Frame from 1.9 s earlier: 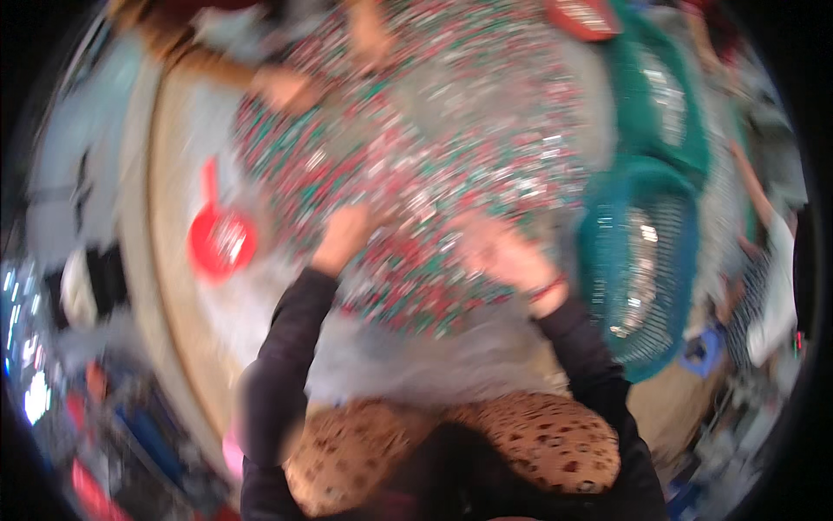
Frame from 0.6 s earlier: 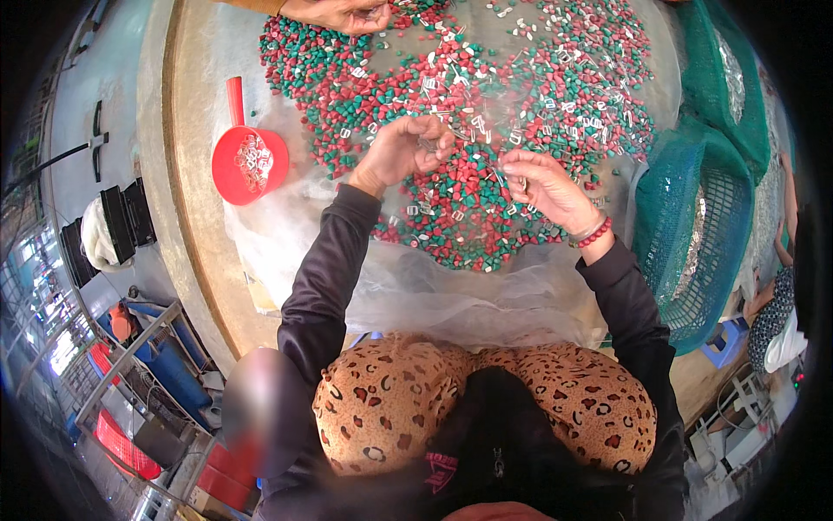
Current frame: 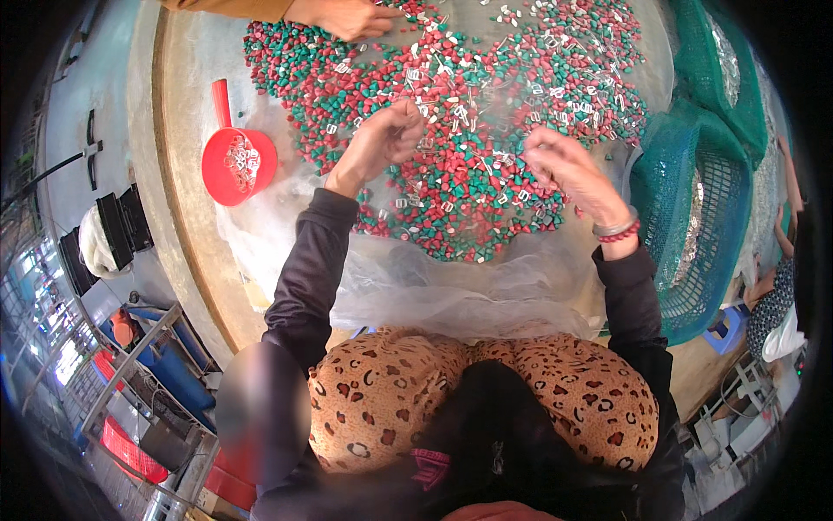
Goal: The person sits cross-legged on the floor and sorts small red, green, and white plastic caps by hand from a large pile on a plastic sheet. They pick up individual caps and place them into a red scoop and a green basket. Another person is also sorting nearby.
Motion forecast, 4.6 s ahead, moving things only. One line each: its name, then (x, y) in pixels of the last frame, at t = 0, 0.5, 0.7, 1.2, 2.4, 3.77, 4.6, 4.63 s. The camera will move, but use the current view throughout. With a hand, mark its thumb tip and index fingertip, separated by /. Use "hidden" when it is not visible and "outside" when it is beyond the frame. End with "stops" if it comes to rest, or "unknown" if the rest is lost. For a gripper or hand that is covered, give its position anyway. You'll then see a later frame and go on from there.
bunch of small silvery-white buckles: hidden hidden hidden hidden hidden (299, 52) (227, 137) (229, 137)
left hand: (415, 122)/(424, 128) (468, 156)/(468, 154) (449, 155)/(449, 152) (497, 173)/(502, 163) (416, 78)/(432, 85) (472, 138)/(468, 134) (547, 201)/(548, 173) (551, 203)/(553, 172)
right hand: (531, 154)/(526, 157) (506, 183)/(510, 177) (515, 181)/(530, 182) (652, 170)/(639, 192) (559, 110)/(561, 106) (590, 123)/(579, 117) (529, 122)/(512, 124) (531, 121)/(515, 123)

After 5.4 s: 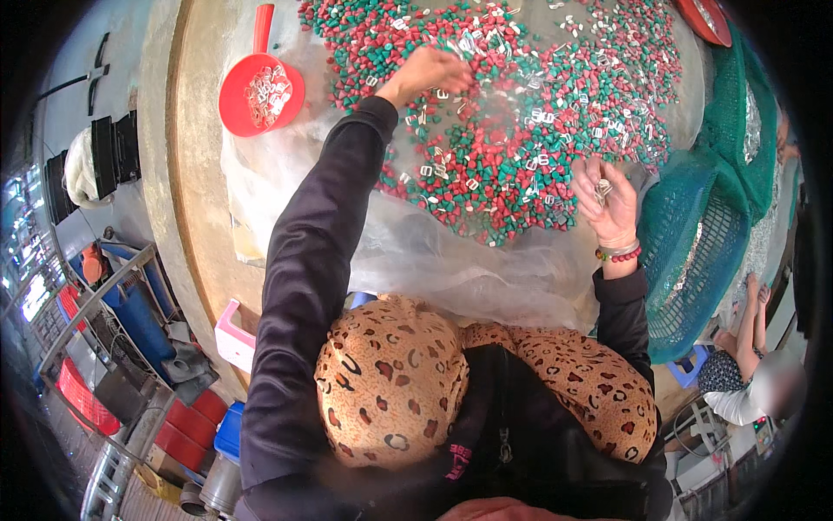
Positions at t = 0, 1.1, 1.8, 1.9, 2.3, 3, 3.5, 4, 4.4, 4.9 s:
bunch of small silvery-white buckles: hidden hidden (577, 184) (579, 182) (571, 183) (569, 191) (570, 189) (568, 191) (562, 191) (560, 193)
left hand: (464, 67)/(468, 73) (453, 87)/(464, 89) (441, 52)/(440, 47) (416, 65)/(418, 61) (422, 112)/(414, 111) (419, 106)/(423, 103) (440, 150)/(445, 145) (414, 115)/(420, 113) (430, 136)/(454, 136) (423, 166)/(433, 154)
right hand: (607, 163)/(595, 176) (575, 152)/(568, 186) (574, 151)/(570, 175) (577, 149)/(572, 172) (567, 149)/(562, 174) (565, 156)/(562, 180) (567, 152)/(563, 176) (564, 153)/(561, 177) (558, 154)/(555, 180) (557, 155)/(553, 179)

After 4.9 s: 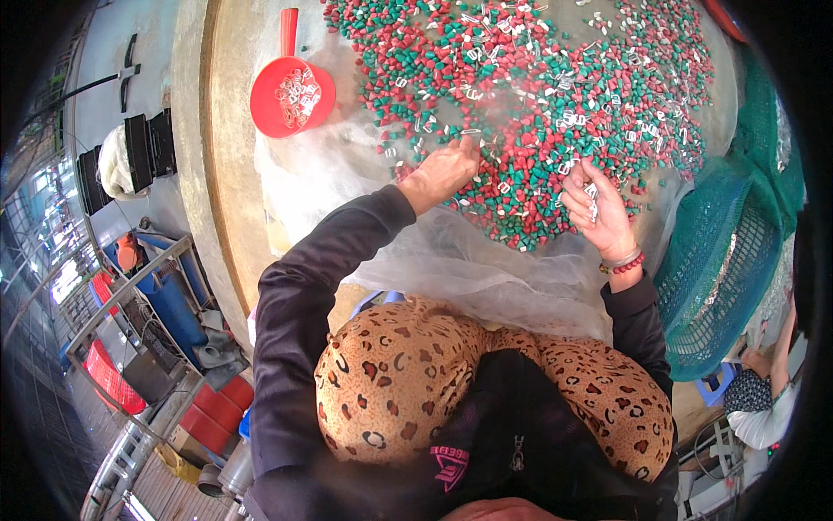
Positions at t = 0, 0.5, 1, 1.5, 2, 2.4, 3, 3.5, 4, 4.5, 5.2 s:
bunch of small silvery-white buckles: (591, 199) (589, 202) (558, 197) (590, 201) (584, 198) (572, 197) (587, 199) (592, 191) (558, 195) (593, 202) (590, 200)
left hand: (456, 167)/(466, 155) (453, 129)/(447, 124) (506, 157)/(503, 150) (478, 148)/(475, 141) (457, 133)/(459, 127) (460, 133)/(466, 128) (439, 126)/(428, 125) (427, 132)/(420, 122) (522, 166)/(525, 151) (447, 102)/(452, 96) (453, 110)/(452, 96)
right hand: (588, 160)/(584, 185) (584, 163)/(581, 188) (564, 166)/(542, 172) (586, 154)/(588, 186) (582, 157)/(584, 188) (573, 165)/(564, 184) (582, 159)/(584, 188) (592, 162)/(589, 177) (565, 163)/(538, 168) (600, 161)/(591, 201) (573, 168)/(561, 183)

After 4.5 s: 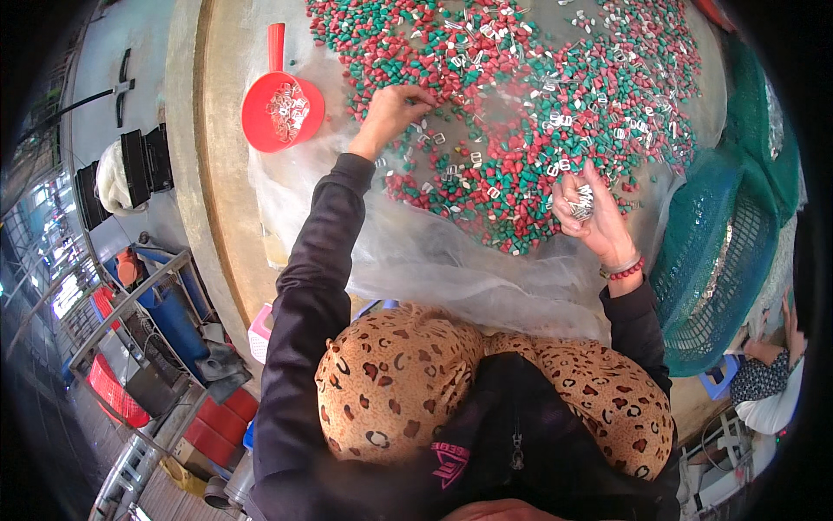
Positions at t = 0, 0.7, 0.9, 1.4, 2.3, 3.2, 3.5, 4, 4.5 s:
bunch of small silvery-white buckles: (582, 202) (579, 201) hidden hidden hidden hidden hidden hidden (601, 203)
left hand: (434, 110)/(439, 104) (440, 118)/(438, 104) (433, 112)/(437, 106) (448, 121)/(445, 120) (470, 142)/(474, 136) (513, 127)/(531, 142) (526, 169)/(531, 163) (479, 140)/(484, 133) (494, 162)/(499, 159)
right hand: (587, 160)/(580, 201) (560, 170)/(549, 185) (512, 144)/(503, 136) (522, 138)/(521, 139) (629, 163)/(625, 187) (562, 175)/(560, 162) (541, 174)/(541, 162) (533, 193)/(534, 181) (601, 208)/(595, 206)

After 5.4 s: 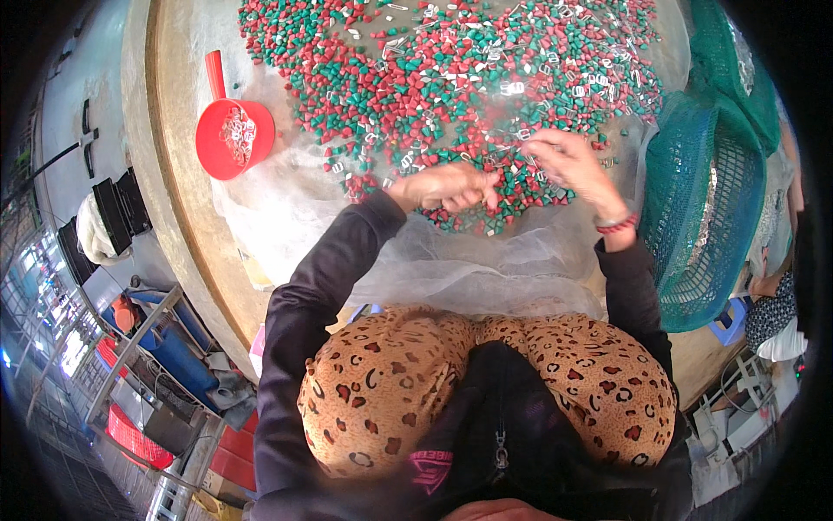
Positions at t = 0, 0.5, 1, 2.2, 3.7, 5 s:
left hand: (492, 178)/(490, 200) (370, 93)/(382, 105) (409, 99)/(416, 109) (400, 102)/(397, 91) (403, 106)/(400, 116) (417, 103)/(416, 103)
right hand: (532, 147)/(528, 156) (522, 157)/(520, 159) (617, 152)/(610, 179) (578, 119)/(557, 118) (469, 141)/(466, 135) (612, 102)/(614, 127)

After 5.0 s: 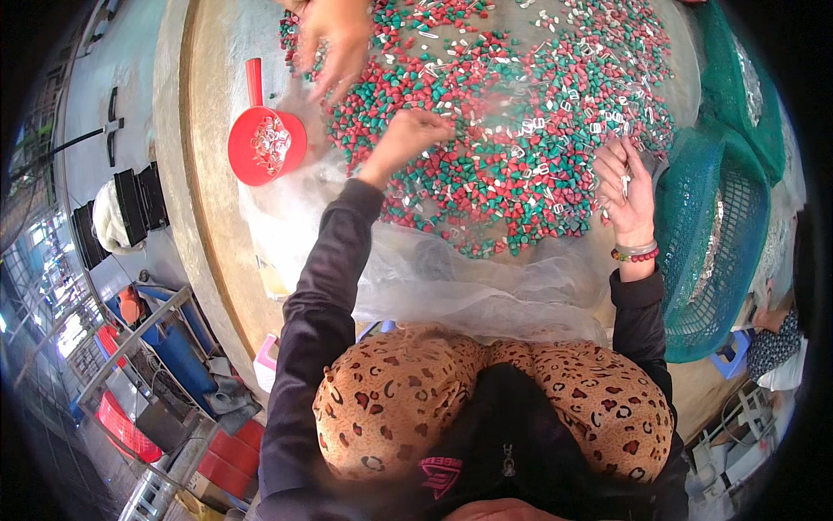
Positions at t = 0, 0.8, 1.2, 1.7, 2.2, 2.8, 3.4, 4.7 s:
bunch of small silvery-white buckles: (626, 182) hidden hidden (625, 199) (610, 207) (614, 205) (625, 194) hidden
left hand: (445, 131)/(445, 131) (446, 117)/(445, 121) (506, 174)/(500, 192) (470, 110)/(486, 120) (523, 220)/(518, 213) (491, 177)/(495, 181) (495, 181)/(488, 172) (479, 127)/(486, 113)
right hand: (626, 139)/(626, 162) (555, 201)/(555, 195) (543, 199)/(544, 191) (631, 193)/(625, 196) (608, 179)/(594, 192) (615, 166)/(611, 186) (628, 160)/(621, 175) (767, 138)/(765, 125)

